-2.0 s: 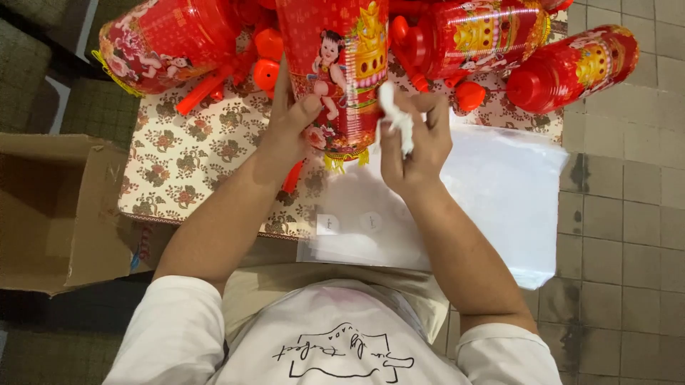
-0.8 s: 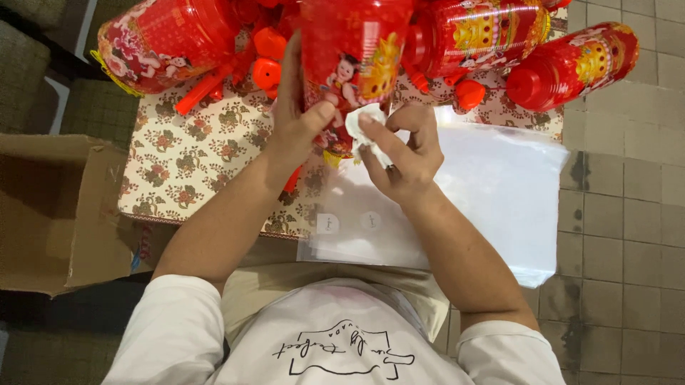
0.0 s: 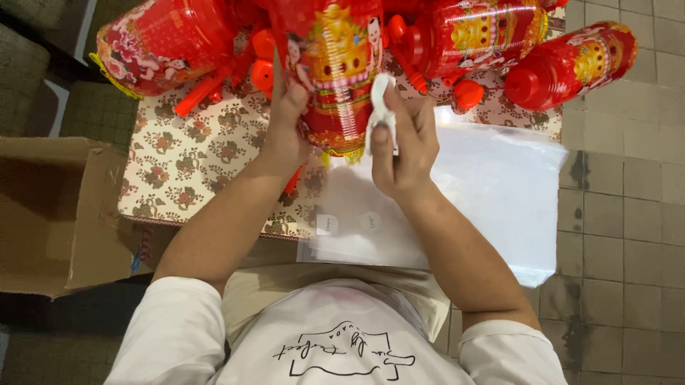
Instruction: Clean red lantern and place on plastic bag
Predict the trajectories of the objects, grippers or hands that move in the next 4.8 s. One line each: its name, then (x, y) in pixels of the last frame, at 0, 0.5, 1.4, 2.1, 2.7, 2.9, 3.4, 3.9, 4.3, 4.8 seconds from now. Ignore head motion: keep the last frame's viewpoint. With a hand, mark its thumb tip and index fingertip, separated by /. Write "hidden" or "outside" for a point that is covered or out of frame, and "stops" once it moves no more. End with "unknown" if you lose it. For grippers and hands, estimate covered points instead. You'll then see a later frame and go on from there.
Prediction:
red decorated lantern: (332, 59) (327, 59) (330, 60) (351, 68) (318, 49) (312, 45) (311, 47) (318, 47) (304, 49) (308, 52)
crumpled white tissue: (381, 110) (374, 109) (361, 119) (395, 95) (366, 116) (368, 111) (360, 121) (362, 111) (361, 111) (367, 108)
left hand: (303, 88)/(295, 34) (298, 84)/(287, 37) (303, 83)/(289, 29) (305, 77)/(316, 33) (289, 74)/(271, 23) (280, 73)/(258, 28) (279, 74)/(259, 27) (298, 82)/(272, 22) (282, 76)/(261, 23) (279, 80)/(266, 27)
right hand: (382, 130)/(391, 90) (368, 134)/(372, 114) (363, 129)/(364, 115) (400, 106)/(402, 84) (365, 122)/(370, 107) (367, 118)/(374, 99) (359, 125)/(365, 113) (363, 124)/(371, 111) (364, 128)/(364, 112) (371, 124)/(374, 106)

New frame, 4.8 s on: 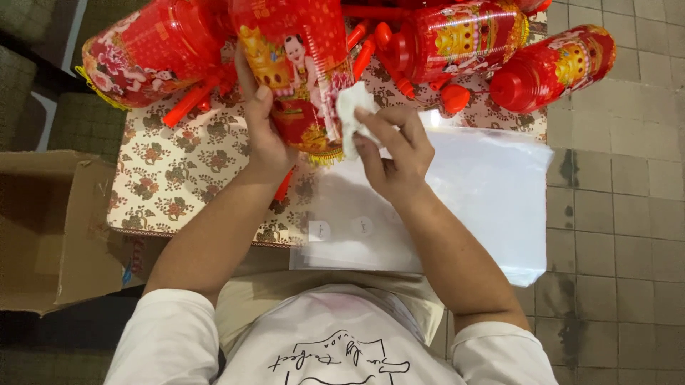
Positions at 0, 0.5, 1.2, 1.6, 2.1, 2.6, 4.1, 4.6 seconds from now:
red decorated lantern: (295, 62) (330, 67) (313, 59) (333, 70) (321, 67) (330, 80) (326, 89) (326, 91)
crumpled white tissue: (354, 115) (386, 97) (350, 118) (355, 115) (365, 124) (372, 101) (360, 127) (370, 105)
left hand: (267, 90)/(253, 38) (324, 110)/(288, 29) (317, 106)/(267, 26) (343, 117)/(288, 24) (324, 107)/(285, 24) (328, 94)/(285, 37) (323, 98)/(290, 34) (321, 98)/(298, 41)
right hand: (359, 131)/(362, 114) (385, 111)/(388, 90) (353, 137)/(358, 117) (361, 130)/(360, 110) (375, 136)/(369, 119) (383, 115)/(376, 100) (373, 146)/(362, 121) (378, 126)/(375, 90)

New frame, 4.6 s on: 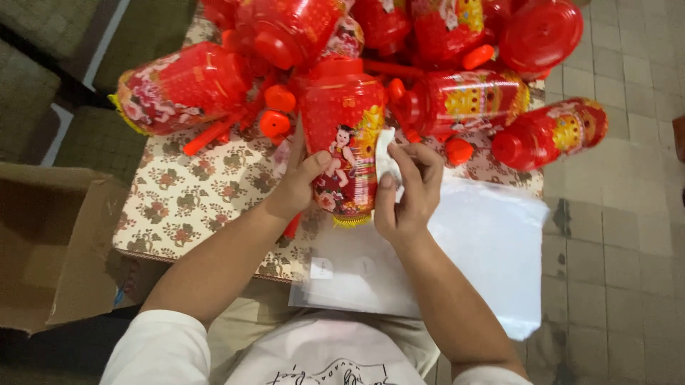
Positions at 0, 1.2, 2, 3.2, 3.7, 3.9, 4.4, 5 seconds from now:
red decorated lantern: (345, 139) (330, 128) (346, 133) (334, 114) (335, 121) (334, 122) (336, 123) (363, 145)
crumpled white tissue: (386, 158) (367, 200) (368, 202) (360, 188) (364, 196) (363, 198) (367, 198) (396, 177)
left hand: (340, 145)/(323, 93) (313, 131)/(320, 100) (334, 145)/(323, 95) (328, 129)/(302, 81) (326, 125)/(298, 77) (323, 125)/(299, 77) (335, 128)/(316, 74) (352, 164)/(349, 108)
right hand: (392, 178)/(392, 145) (362, 210)/(359, 196) (363, 209)/(362, 190) (354, 198)/(361, 185) (356, 205)/(363, 183) (353, 200)/(360, 185) (358, 208)/(365, 184) (391, 182)/(405, 143)

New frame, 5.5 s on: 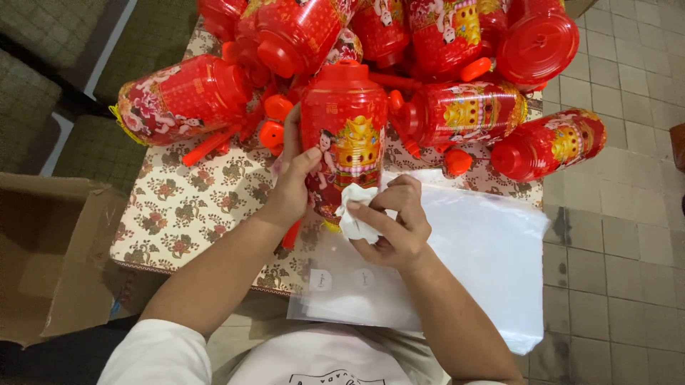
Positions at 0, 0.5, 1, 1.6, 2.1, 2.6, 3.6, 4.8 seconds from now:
red decorated lantern: (344, 143) (342, 140) (341, 140) (336, 130) (341, 139) (343, 136) (347, 142) (322, 129)
crumpled white tissue: (358, 212) (347, 216) (348, 220) (369, 189) (374, 189) (367, 186) (378, 190) (382, 192)
left hand: (324, 144)/(308, 96) (328, 137)/(311, 88) (317, 139)/(305, 91) (312, 137)/(299, 89) (322, 140)/(304, 92) (325, 148)/(303, 94) (326, 144)/(323, 94) (281, 133)/(305, 104)
right hand: (351, 222)/(352, 209) (355, 224)/(339, 217) (357, 231)/(342, 223) (363, 208)/(361, 184) (371, 200)/(364, 183) (367, 193)/(359, 179) (378, 191)/(373, 183) (375, 197)/(380, 186)

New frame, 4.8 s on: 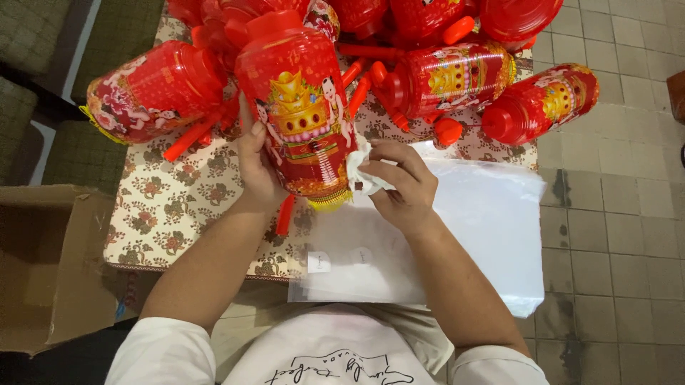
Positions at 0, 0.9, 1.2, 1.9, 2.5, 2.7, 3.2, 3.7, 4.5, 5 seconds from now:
red decorated lantern: (298, 109) (340, 121) (339, 118) (329, 114) (339, 123) (333, 114) (321, 108) (345, 129) (326, 117) (306, 105)
crumpled white tissue: (364, 168) (379, 155) (378, 151) (357, 178) (384, 150) (380, 146) (369, 151) (381, 148) (354, 180) (355, 177)
left hand: (254, 117)/(277, 84) (325, 141)/(307, 85) (339, 164)/(303, 88) (324, 147)/(297, 93) (332, 159)/(317, 96) (324, 150)/(298, 90) (310, 132)/(288, 85) (331, 152)/(319, 95) (309, 142)/(309, 91) (284, 120)/(279, 83)
right hand: (357, 174)/(361, 162) (384, 158)/(381, 143) (381, 154)/(382, 138) (351, 185)/(349, 174) (387, 153)/(387, 134) (383, 150)/(383, 132) (371, 159)/(364, 143) (378, 159)/(380, 128) (353, 192)/(341, 176) (350, 185)/(349, 171)

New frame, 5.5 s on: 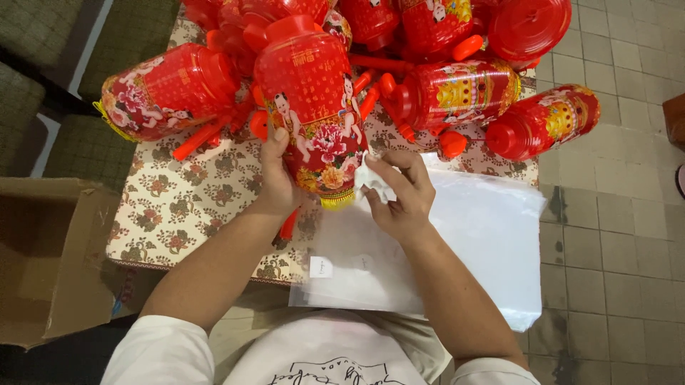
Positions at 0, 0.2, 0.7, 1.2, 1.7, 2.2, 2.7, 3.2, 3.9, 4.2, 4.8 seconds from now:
red decorated lantern: (311, 109) (317, 109) (339, 123) (350, 124) (367, 146) (330, 108) (313, 104) (314, 106) (315, 110) (327, 113) (352, 120)
crumpled white tissue: (372, 176) (379, 168) (383, 161) (374, 168) (421, 132) (359, 172) (356, 177) (359, 182) (380, 161) (366, 177) (384, 159)
left hand: (296, 126)/(289, 87) (300, 121)/(304, 89) (318, 127)/(301, 81) (335, 157)/(317, 102) (355, 172)/(349, 113) (329, 142)/(296, 92) (318, 137)/(287, 87) (293, 133)/(285, 89) (282, 127)/(307, 97) (296, 131)/(314, 93) (346, 164)/(316, 85)
right hand: (367, 181)/(369, 160) (378, 175)/(378, 152) (381, 168)/(383, 152) (371, 177)/(374, 164) (420, 154)/(428, 124) (355, 178)/(360, 164) (362, 184)/(359, 175) (372, 189)/(358, 187) (382, 176)/(377, 161) (370, 190)/(365, 172) (388, 173)/(387, 152)

